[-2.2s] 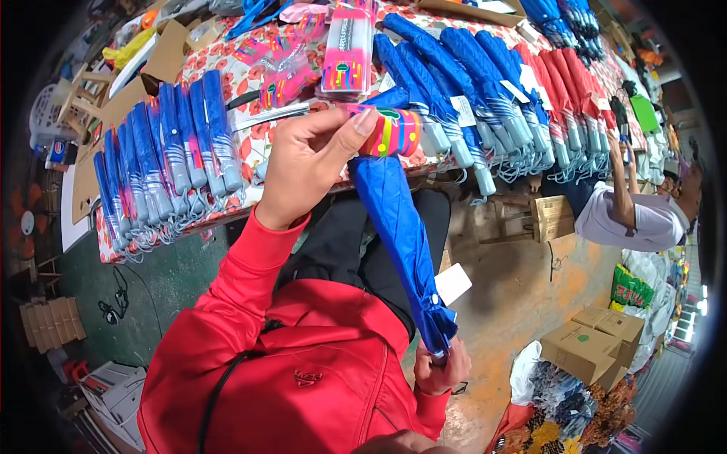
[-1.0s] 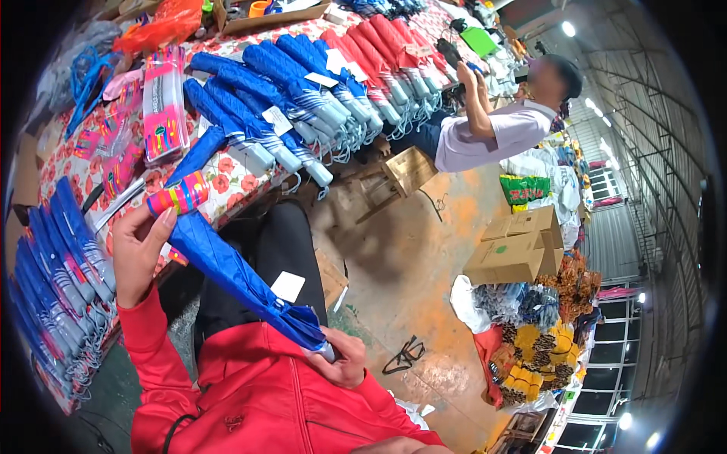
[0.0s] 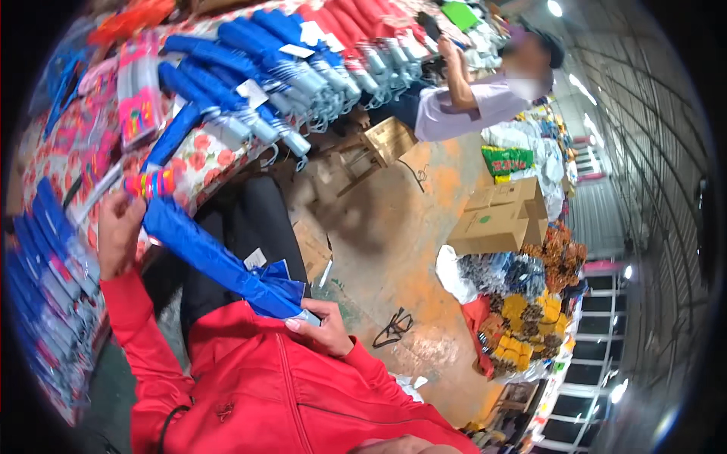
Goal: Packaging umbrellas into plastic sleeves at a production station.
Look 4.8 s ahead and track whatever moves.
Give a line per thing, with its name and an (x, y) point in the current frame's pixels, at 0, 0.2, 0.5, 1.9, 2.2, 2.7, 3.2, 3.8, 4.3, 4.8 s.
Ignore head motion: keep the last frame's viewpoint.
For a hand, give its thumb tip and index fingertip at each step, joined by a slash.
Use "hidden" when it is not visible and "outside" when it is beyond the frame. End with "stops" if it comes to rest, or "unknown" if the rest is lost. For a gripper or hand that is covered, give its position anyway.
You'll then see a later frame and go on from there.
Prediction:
blue folded umbrella with grey handle: (227, 264) (227, 265) (223, 265) (341, 191) (341, 177) (349, 178) (327, 173) (264, 221) (256, 219) (229, 228)
clear plastic sleeve with pink print: (150, 183) (163, 186) (161, 178) (272, 226) (272, 228) (243, 229) (194, 178) (156, 113) (141, 120) (147, 118)
left hand: (136, 204)/(139, 188) (155, 197)/(161, 181) (153, 198)/(164, 175) (267, 236)/(276, 241) (279, 238)/(286, 240) (239, 238)/(248, 235) (167, 191)/(175, 181) (150, 115)/(164, 117) (127, 133)/(142, 127) (146, 144)/(146, 118)
right hand: (289, 333)/(284, 326) (287, 322)/(281, 314) (283, 324)/(274, 315) (300, 236)/(305, 238) (303, 243)/(312, 241) (291, 270)/(301, 263) (302, 275)/(306, 267) (321, 316)/(327, 296) (315, 306)/(323, 285) (296, 314)/(300, 291)

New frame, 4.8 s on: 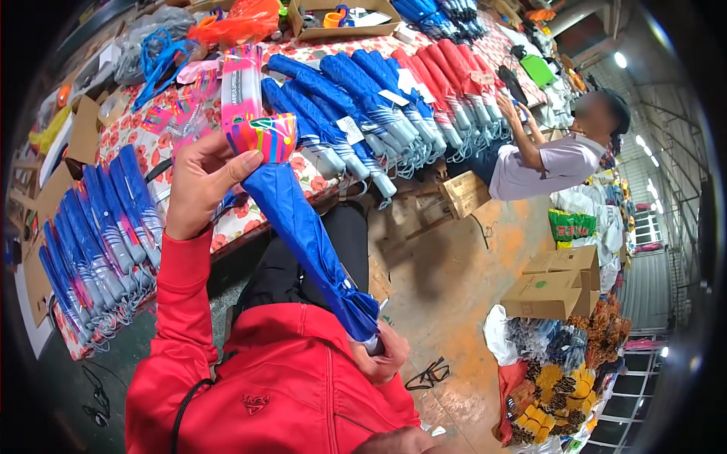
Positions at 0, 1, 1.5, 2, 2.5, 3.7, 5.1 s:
blue folded umbrella with grey handle: (312, 250) (307, 263) (305, 252) (311, 229) (292, 237) (290, 266) (302, 261)
clear plastic sleeve with pink print: (259, 136) (290, 147) (270, 138) (282, 155) (243, 142) (249, 163) (284, 203)
left hand: (256, 160)/(257, 135) (267, 188)/(301, 146) (250, 173)/(291, 141) (299, 212)/(311, 188) (269, 190)/(274, 164) (277, 210)/(285, 194) (308, 245)/(311, 225)
right hand: (354, 340)/(364, 321) (337, 341)/(335, 331) (346, 329)/(336, 331) (335, 311)/(331, 302) (321, 317)/(325, 303) (319, 279)/(306, 275) (304, 281)/(309, 269)

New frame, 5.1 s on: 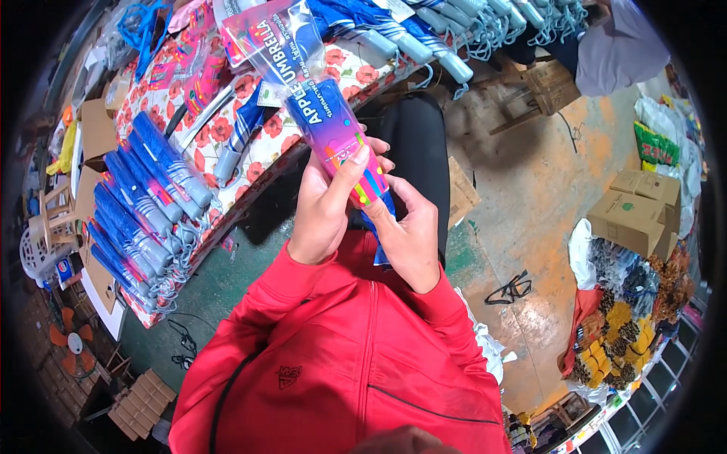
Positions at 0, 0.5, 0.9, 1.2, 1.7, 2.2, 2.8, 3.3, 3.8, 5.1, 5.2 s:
blue folded umbrella with grey handle: (357, 176) (357, 162) (362, 159) (360, 154) (361, 160) (361, 164) (319, 161) (311, 141) (299, 149) (295, 147) (277, 142)
clear plastic sleeve with pink print: (316, 104) (320, 98) (322, 79) (320, 83) (323, 94) (320, 99) (242, 104) (290, 119) (271, 130) (282, 142) (267, 132)
left hand: (359, 155)/(362, 126) (363, 152)/(365, 130) (368, 150)/(371, 129) (367, 149)/(370, 128) (370, 156)/(373, 135) (370, 155)/(373, 137) (267, 115)/(285, 102) (341, 155)/(356, 128) (297, 128)/(309, 112) (322, 172)/(316, 149) (311, 176)/(307, 146)
right hand: (362, 202)/(370, 183) (363, 195)/(376, 183) (366, 193)/(381, 189) (367, 193)/(381, 186) (368, 196)/(383, 188) (370, 197)/(384, 190) (366, 234)/(378, 201) (362, 223)/(368, 208) (376, 249)/(371, 228) (361, 229)/(355, 214) (354, 229)/(348, 219)

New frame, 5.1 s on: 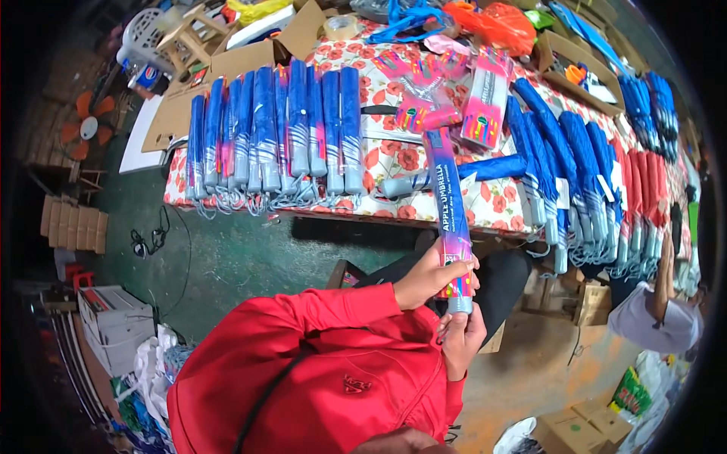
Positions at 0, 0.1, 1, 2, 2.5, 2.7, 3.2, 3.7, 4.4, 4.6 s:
blue folded umbrella with grey handle: (452, 227) (448, 214) (218, 126) (244, 125) (244, 125) (244, 125) (244, 125) (244, 125) hidden hidden
clear plastic sleeve with pink print: (449, 216) (450, 202) (218, 119) (244, 121) (244, 121) (244, 121) (244, 121) (244, 121) hidden hidden
clear plastic sleeve with pink print: (427, 116) (427, 116) (427, 116) (427, 116) (419, 104) (412, 101) (411, 95) (412, 124) (384, 150) (400, 154)
left hand: (464, 262)/(465, 242) (461, 260)/(466, 237) (226, 149)/(213, 133) (389, 107)/(389, 107) (392, 108)/(388, 99) (383, 100)/(380, 96) (372, 95)/(366, 90) (377, 145)/(382, 133) (361, 179)/(369, 168) (369, 180)/(376, 171)
right hand: (444, 313)/(445, 300) (440, 309)/(438, 299) (423, 296)/(417, 293) (430, 304)/(428, 299) (425, 299)/(424, 294) (422, 297)/(421, 294) (418, 301)/(419, 298) (463, 290)/(458, 284) (406, 173)/(419, 204) (412, 199)/(412, 221)

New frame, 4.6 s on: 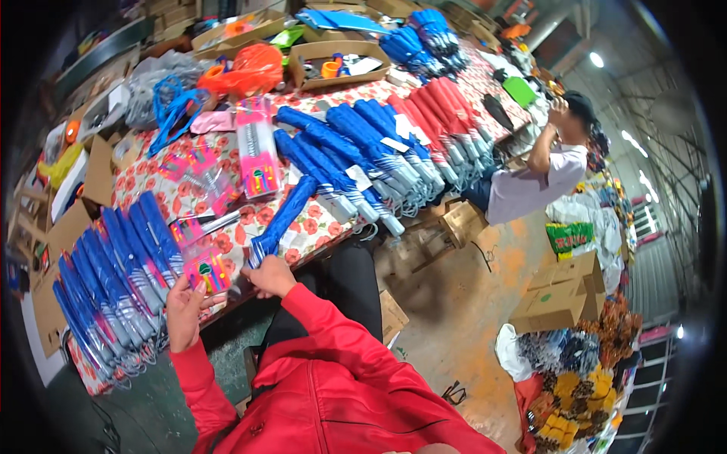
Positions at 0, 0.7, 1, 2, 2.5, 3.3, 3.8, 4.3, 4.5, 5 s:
blue folded umbrella with grey handle: (276, 229) (349, 251) (390, 258) (333, 289) (332, 295) (327, 294) (313, 304) (298, 315) (300, 311) (300, 319)
clear plastic sleeve with pink print: (201, 259) (234, 240) (268, 192) (295, 191) (278, 195) (263, 195) (252, 207) (215, 217) (226, 218) (234, 237)
left hand: (202, 285)/(204, 274) (229, 246)/(233, 236) (251, 198)/(258, 187) (293, 199)/(290, 192) (274, 210)/(276, 198) (273, 216)/(273, 193) (245, 219)/(252, 199) (208, 263)/(225, 229) (228, 262)/(235, 221) (216, 283)/(232, 246)
right hand: (246, 272)/(259, 287) (339, 321)/(342, 314) (385, 347)/(394, 332) (373, 355)/(382, 336) (364, 354)/(371, 335) (356, 358)/(361, 341) (359, 366)/(352, 349) (363, 372)/(345, 370) (365, 364)/(346, 361) (363, 365)/(346, 361)

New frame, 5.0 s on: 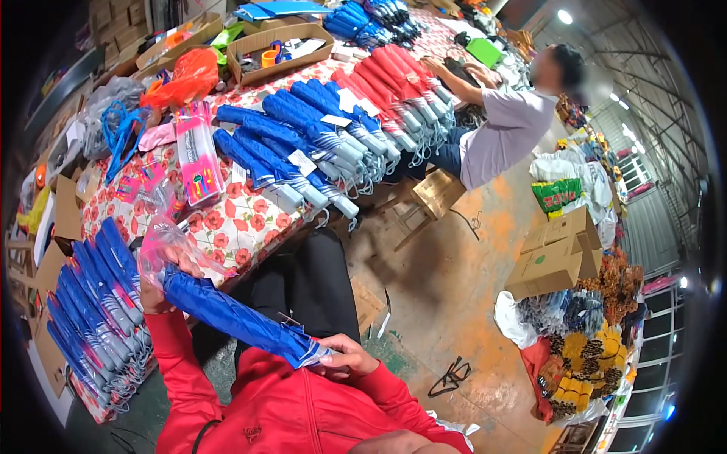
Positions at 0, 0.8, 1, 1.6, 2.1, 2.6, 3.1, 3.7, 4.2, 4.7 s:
blue folded umbrella with grey handle: (244, 321) (255, 309) (253, 306) (261, 295) (264, 294) (250, 304) (250, 294) (257, 285) (241, 274) (232, 263)
clear plastic sleeve with pink print: (170, 247) (173, 229) (171, 226) (181, 216) (184, 218) (174, 221) (167, 222) (177, 207) (162, 203) (168, 179)
left hand: (159, 295)/(171, 256) (184, 269)/(188, 232) (188, 267)/(192, 228) (206, 251)/(206, 224) (209, 247)/(213, 217) (185, 270)/(196, 227) (183, 254)/(193, 216) (190, 237)/(213, 207) (172, 227)/(199, 201) (178, 222)/(198, 200)
right hand: (326, 362)/(309, 359) (318, 352)/(314, 339) (316, 353)/(306, 350) (312, 343)/(306, 349) (317, 345)/(313, 347) (310, 341)/(304, 353) (301, 346)/(301, 340) (303, 340)/(302, 332) (296, 324)/(293, 321) (290, 316)/(286, 315)

